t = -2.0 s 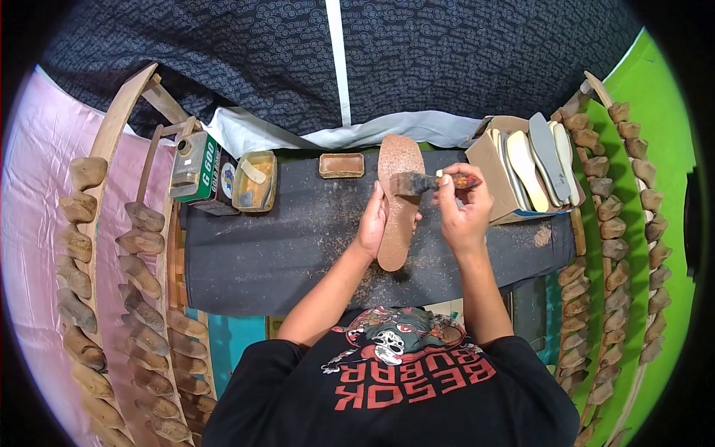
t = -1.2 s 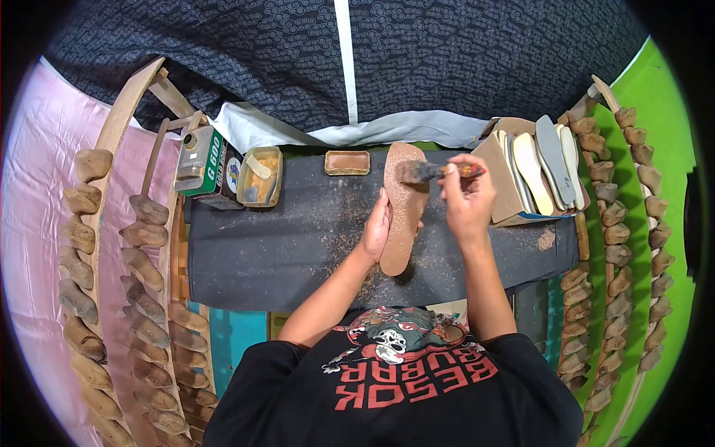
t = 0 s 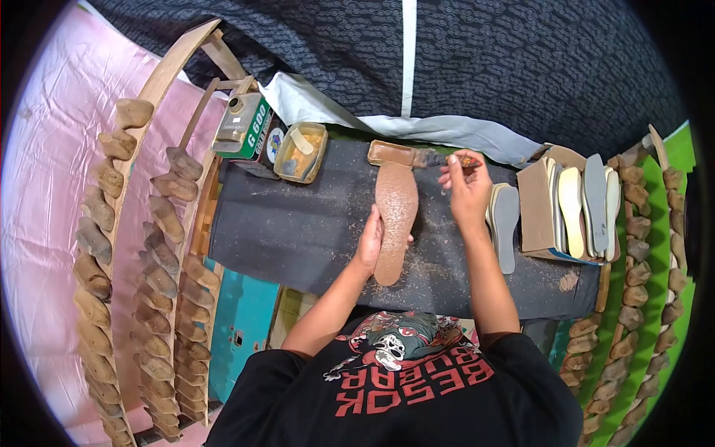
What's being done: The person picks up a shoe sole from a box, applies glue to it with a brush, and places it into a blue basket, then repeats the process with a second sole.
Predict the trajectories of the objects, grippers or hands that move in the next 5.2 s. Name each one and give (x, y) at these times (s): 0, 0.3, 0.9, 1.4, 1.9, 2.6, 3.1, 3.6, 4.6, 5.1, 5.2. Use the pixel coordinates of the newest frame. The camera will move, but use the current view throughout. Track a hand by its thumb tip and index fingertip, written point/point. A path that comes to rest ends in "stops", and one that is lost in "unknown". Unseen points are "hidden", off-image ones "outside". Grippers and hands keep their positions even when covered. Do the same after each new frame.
brown shoe sole with pale backing: (394, 221) (359, 227) (347, 210) (412, 244) (442, 244) (401, 249) (307, 329) (274, 370) (288, 416) (287, 416) (280, 408)
glue brush: (444, 160) (420, 149) (413, 153) stops
left hand: (374, 206)/(405, 209) (337, 214)/(368, 212) (323, 197)/(357, 199) (408, 218)/(426, 248) (411, 213)/(426, 233) (335, 253)/(350, 241) (267, 341)/(273, 327) (251, 387)/(252, 377) (282, 428)/(283, 422) (277, 424)/(276, 417) (273, 418)/(275, 413)
right hand: (452, 158)/(454, 155) (439, 143)/(432, 145) (440, 167)/(449, 167) (473, 198)/(438, 197) (517, 221)/(487, 215) (459, 209)/(435, 215) (330, 293)/(328, 297) (272, 343)/(283, 346) (291, 403)/(294, 400) (298, 412)/(291, 407) (293, 404)/(282, 400)

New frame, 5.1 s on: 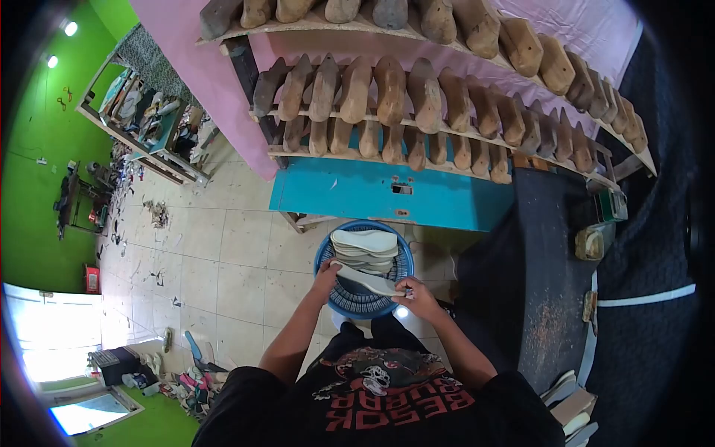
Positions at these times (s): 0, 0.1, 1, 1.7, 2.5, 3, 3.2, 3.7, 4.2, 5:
brown shoe sole with pale backing: (368, 280) (366, 267) (360, 242) (362, 243) hidden hidden hidden hidden hidden hidden
left hand: (339, 266)/(337, 259) (338, 256)/(334, 253) (344, 247)/(329, 231) (355, 259)/(342, 230) (354, 270)/(349, 246) (329, 299)/(329, 286) (328, 280)/(328, 274) (379, 292)/(380, 293) (465, 338)/(467, 334) (560, 331)/(562, 334)
right hand: (394, 298)/(399, 288) (393, 286)/(395, 272) (386, 250)/(381, 240) (379, 247)/(378, 242) (390, 279)/(387, 264) (418, 327)/(428, 316) (416, 342)/(427, 335) (411, 389)/(418, 387) (468, 376)/(470, 372) (562, 358)/(563, 354)

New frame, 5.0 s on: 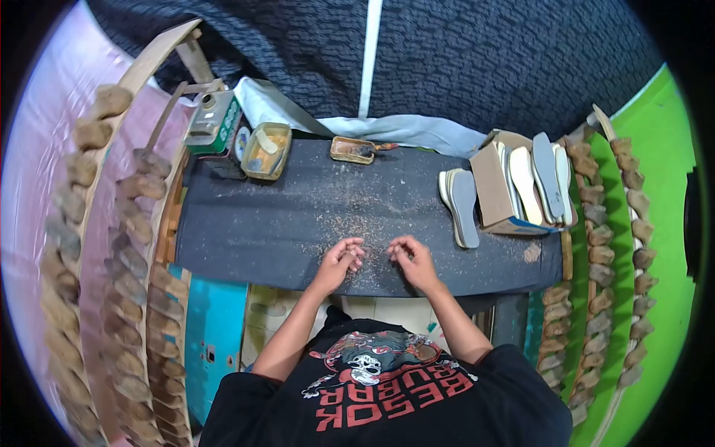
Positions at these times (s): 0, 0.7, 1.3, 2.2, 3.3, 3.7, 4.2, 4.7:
glue brush: (377, 148) (377, 148) (377, 148) (377, 148) (374, 147) (377, 149) (393, 171) (396, 167)
brown shoe sole with grey backing: (465, 207) (465, 205) (463, 198) (397, 222) (338, 216) (343, 219) (351, 222) (370, 215)
left hand: (354, 253)/(361, 243) (451, 219)/(449, 204) (453, 205)/(450, 200) (404, 213)/(401, 199) (324, 201)/(344, 200) (326, 202)/(353, 203) (335, 205)/(364, 207) (353, 199)/(382, 209)
right hand: (396, 249)/(391, 245) (467, 233)/(479, 217) (472, 228)/(484, 212) (417, 212)/(421, 208) (380, 140)/(378, 143) (384, 141)/(385, 148) (416, 166)/(406, 168) (410, 159)/(408, 161)

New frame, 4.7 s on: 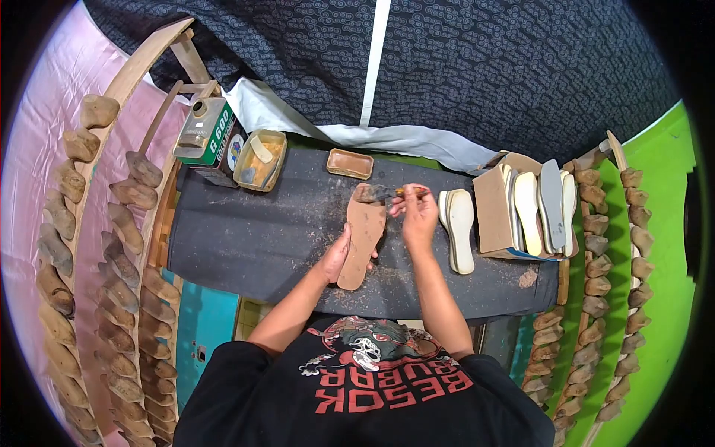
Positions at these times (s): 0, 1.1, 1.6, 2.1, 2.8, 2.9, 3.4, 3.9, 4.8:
glue brush: (393, 193) (418, 206) (412, 218) (405, 209) (413, 189) (404, 199) (400, 201) (395, 202) (405, 189)
right hand: (408, 186)/(406, 188) (434, 198)/(432, 199) (426, 206)/(422, 209) (418, 199)/(418, 200) (430, 176)/(427, 180) (418, 189)/(418, 190) (410, 192)/(412, 190) (399, 197)/(403, 193) (410, 184)/(414, 181)

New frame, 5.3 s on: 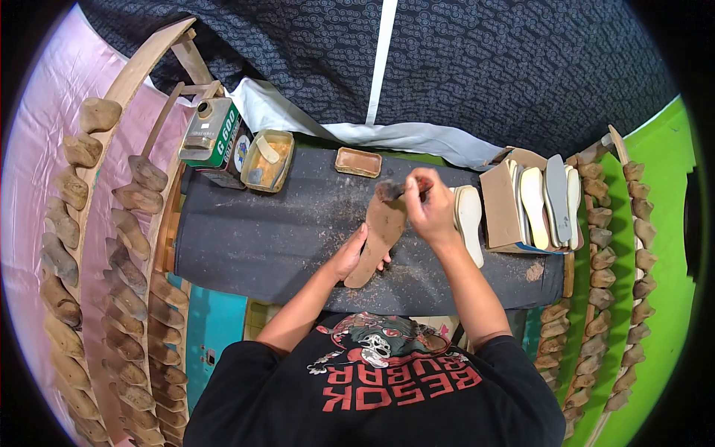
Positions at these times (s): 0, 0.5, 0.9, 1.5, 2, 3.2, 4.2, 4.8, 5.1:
glue brush: (403, 189) (380, 151) (381, 151) (411, 192) (412, 206) (418, 187) (412, 190) (393, 148) (370, 156)
brown shoe sole with grey backing: (380, 235) (356, 240) (346, 236) (365, 219) (363, 216) (374, 220) (374, 218) (365, 235) (358, 233)
left hand: (362, 223)/(388, 235) (337, 231)/(366, 233) (327, 227)/(357, 229) (348, 210)/(379, 214) (344, 206)/(375, 210) (357, 211)/(387, 215) (356, 209)/(386, 217) (349, 224)/(375, 232) (341, 224)/(368, 230)
right hand: (409, 180)/(413, 178) (379, 146)/(383, 145) (382, 149)/(386, 148) (426, 182)/(424, 184) (426, 194)/(425, 196) (428, 184)/(432, 181) (420, 186)/(424, 182) (399, 143)/(400, 143) (370, 150)/(374, 150)

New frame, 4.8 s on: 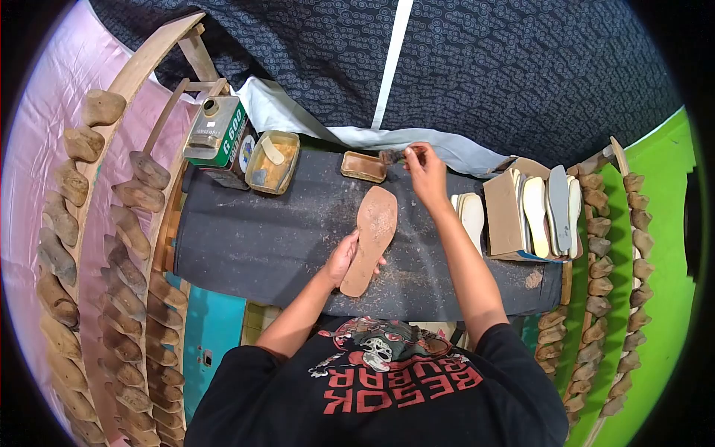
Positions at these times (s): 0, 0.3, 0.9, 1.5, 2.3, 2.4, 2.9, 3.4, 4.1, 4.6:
glue brush: (402, 154) (377, 161) (393, 166) (407, 194) (405, 219) (415, 197) (409, 191) (408, 194) (398, 219) (395, 218)
brown shoe sole with grey backing: (371, 240) (365, 239) (373, 240) (371, 213) (377, 210) (383, 214) (382, 222) (382, 228) (376, 225) (371, 217)
left hand: (355, 229)/(382, 237) (348, 229)/(375, 235) (356, 231)/(382, 236) (354, 204)/(385, 208) (355, 198)/(386, 199) (360, 201)/(392, 203) (354, 205)/(393, 208) (344, 208)/(394, 213) (336, 205)/(388, 209) (331, 198)/(382, 199)
right hand: (408, 150)/(408, 150) (378, 155)/(381, 155) (395, 161)/(399, 159) (431, 184)/(427, 184) (419, 215)/(419, 210) (427, 193)/(427, 189) (422, 187)/(423, 182) (419, 193)/(420, 189) (406, 215)/(409, 208) (405, 215)/(408, 208)

